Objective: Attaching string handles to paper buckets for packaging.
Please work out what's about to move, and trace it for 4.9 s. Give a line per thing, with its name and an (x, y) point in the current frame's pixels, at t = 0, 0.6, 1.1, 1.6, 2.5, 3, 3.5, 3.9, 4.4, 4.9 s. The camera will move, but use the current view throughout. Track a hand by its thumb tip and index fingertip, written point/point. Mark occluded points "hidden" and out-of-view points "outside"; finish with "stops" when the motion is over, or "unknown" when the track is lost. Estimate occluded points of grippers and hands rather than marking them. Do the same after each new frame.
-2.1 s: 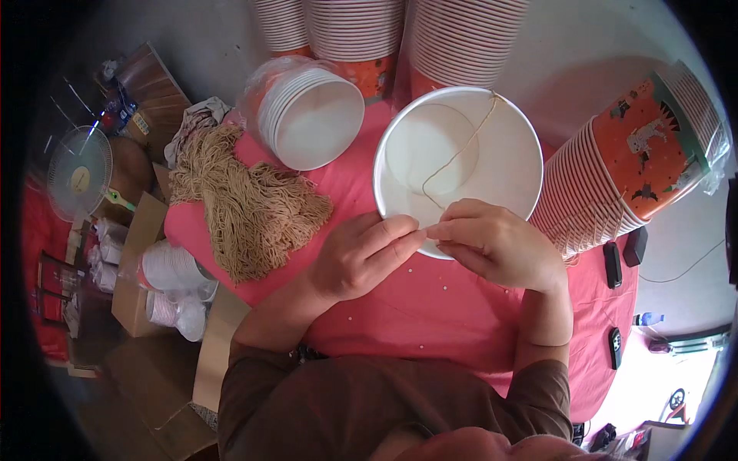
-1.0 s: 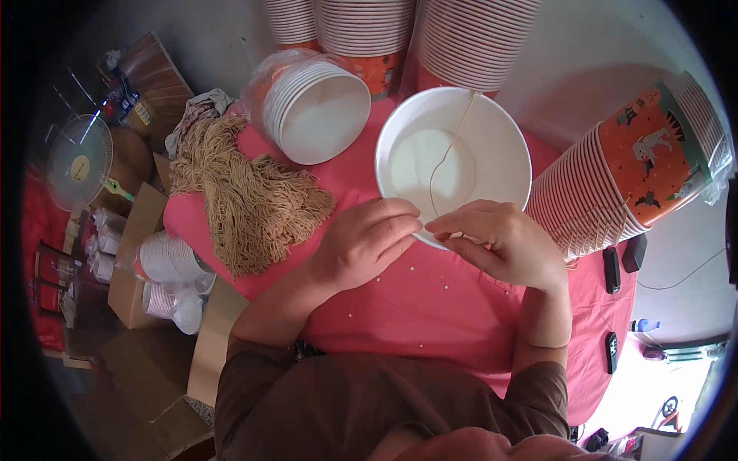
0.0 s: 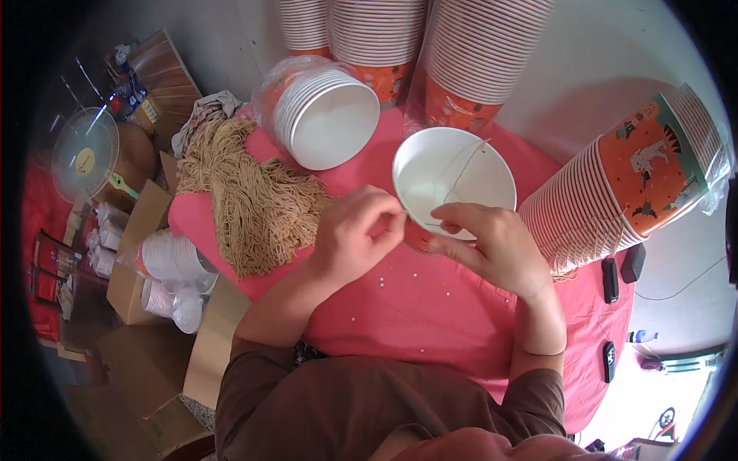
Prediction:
tan twine string: (453, 184) (453, 184) (445, 191) (449, 221) (434, 209) (444, 209) (434, 214) (433, 214) (431, 219) (433, 220)
left hand: (399, 215)/(394, 213) (402, 216)/(408, 190) (400, 209)/(401, 212) (392, 204)/(390, 195) (402, 220)/(407, 222) (405, 223)/(407, 219) (411, 226)/(416, 223) (408, 229)/(415, 225) (413, 237)/(410, 232) (409, 231)/(415, 225)
right hand: (439, 239)/(440, 214) (430, 231)/(424, 204) (448, 214)/(449, 205) (454, 227)/(456, 219) (430, 231)/(431, 215) (448, 220)/(452, 211) (431, 227)/(432, 219) (425, 229)/(426, 219) (427, 228)/(426, 225) (426, 226)/(426, 229)

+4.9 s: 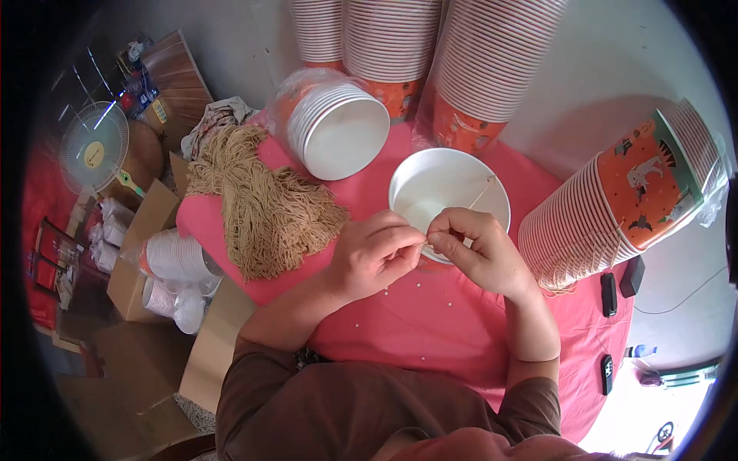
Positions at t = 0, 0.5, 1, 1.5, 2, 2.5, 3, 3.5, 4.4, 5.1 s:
orange paper bucket with white interior: (447, 205) (451, 210) (451, 208) (452, 210) (454, 210) (454, 210) (456, 209) (454, 210) (449, 210) (464, 224)
tan twine string: (438, 232) (438, 232) (461, 214) (463, 214) (462, 212) (460, 211) (463, 214) (446, 222) (449, 230) (461, 217)
left hand: (416, 242)/(421, 235) (419, 247)/(419, 240) (414, 238)/(417, 237) (409, 230)/(416, 238) (409, 228)/(418, 237) (416, 243)/(421, 243) (412, 236)/(414, 233) (414, 243)/(418, 239) (412, 237)/(410, 231) (408, 254)/(409, 244)
right hand: (431, 237)/(431, 240) (430, 241)/(433, 242) (425, 249)/(428, 235) (428, 252)/(430, 238) (430, 245)/(430, 236) (430, 248)/(432, 240) (440, 241)/(445, 230) (453, 232)/(458, 220) (461, 248)/(461, 230) (511, 195)/(520, 190)

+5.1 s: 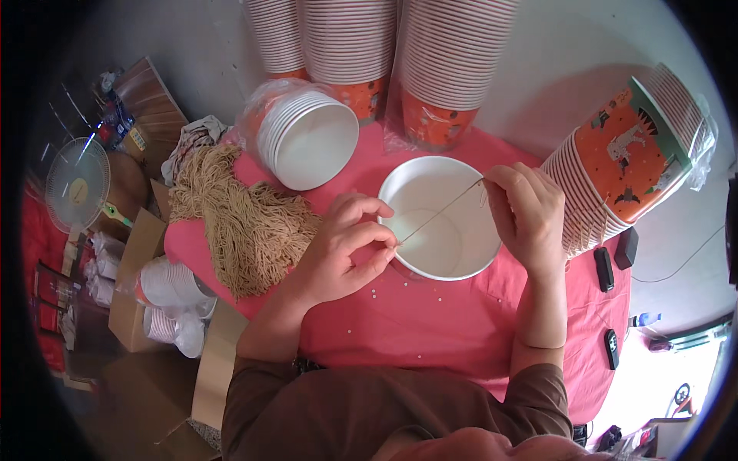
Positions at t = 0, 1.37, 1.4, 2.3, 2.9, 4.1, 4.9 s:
orange paper bucket with white interior: (441, 219) hidden hidden (639, 143) (634, 146) (626, 151) (626, 151)
tan twine string: (441, 211) hidden hidden (613, 186) hidden hidden hidden
orange paper bucket with white interior: (316, 146) (316, 146) (316, 146) (316, 146) (316, 146) (334, 155) (422, 201)
left hand: (389, 255)/(388, 246) (371, 209)/(376, 200) (371, 209)/(376, 201) (377, 218)/(382, 216) (386, 226)/(388, 220) (323, 182)/(309, 164) (293, 201)/(291, 193)

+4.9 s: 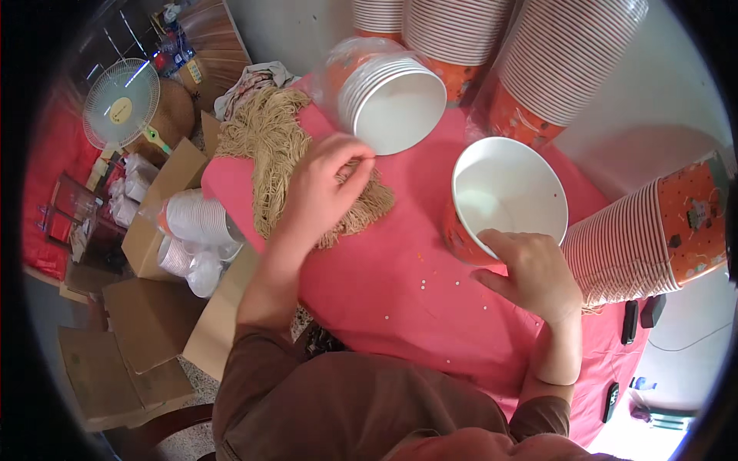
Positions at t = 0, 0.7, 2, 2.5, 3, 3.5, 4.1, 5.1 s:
orange paper bucket with white interior: (504, 204) (508, 207) (519, 210) (519, 211) (520, 209) (527, 223) stops
tan twine string: hidden hidden (476, 203) (479, 203) (490, 202) (542, 211) (532, 269) (507, 258)
left hand: (367, 165)/(367, 157) (369, 198)/(366, 190) (474, 207)/(471, 200) (474, 208)/(471, 202) (469, 213)/(470, 193) (441, 201)/(438, 188) (429, 221)/(452, 225) (437, 186)/(453, 191)
right hand: (482, 267)/(492, 249) (482, 259)/(490, 238) (500, 211)/(495, 200) (494, 209)/(490, 200) (514, 205)/(515, 198) (655, 216)/(648, 211) (679, 323)/(667, 309) (511, 260)/(511, 262)

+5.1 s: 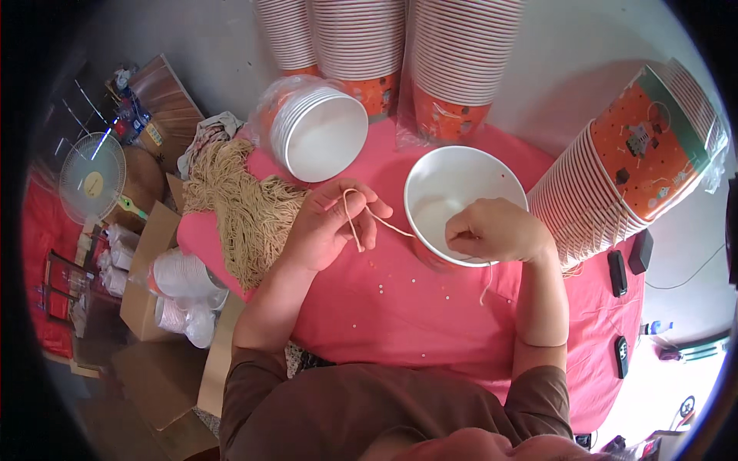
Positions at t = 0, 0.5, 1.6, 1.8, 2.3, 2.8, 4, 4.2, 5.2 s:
tan twine string: (444, 245) (446, 247) (471, 244) (482, 217) (497, 216) (497, 207) (465, 213) (443, 229) (431, 225)
left hand: (353, 198)/(370, 198) (376, 199)/(395, 202) (411, 212)/(424, 208) (411, 217)/(428, 217) (420, 223)/(432, 219) (420, 226)/(432, 219) (421, 220)/(427, 224) (411, 206)/(423, 210) (410, 216)/(414, 211)
right hand: (456, 247)/(458, 248) (452, 250)/(455, 247) (493, 234)/(494, 233) (531, 191)/(526, 192) (629, 203)/(607, 189) (629, 213)/(605, 192) (495, 192)/(496, 173) (464, 237)/(463, 220) (463, 210)/(467, 203)

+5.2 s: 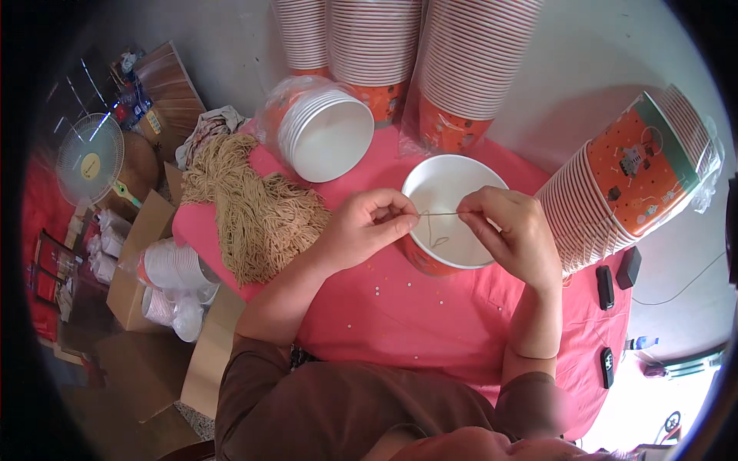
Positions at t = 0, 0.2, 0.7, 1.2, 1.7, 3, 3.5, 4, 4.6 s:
tan twine string: (432, 230) (428, 232) (427, 235) (427, 234) (430, 237) (419, 229) (425, 221) (432, 214) (434, 216)
left hand: (412, 220)/(416, 216) (410, 223)/(414, 222) (413, 223)/(420, 223) (414, 225)/(417, 221) (415, 225)/(419, 219) (402, 210)/(408, 217) (410, 219)/(417, 217) (406, 215)/(409, 210) (411, 212)/(409, 209)
right hand: (464, 218)/(469, 211) (442, 224)/(445, 217) (427, 226)/(432, 219) (429, 224)/(432, 222) (428, 219)/(425, 227) (426, 225)/(425, 218) (431, 218)/(432, 212) (436, 217)/(441, 209) (440, 220)/(444, 208)

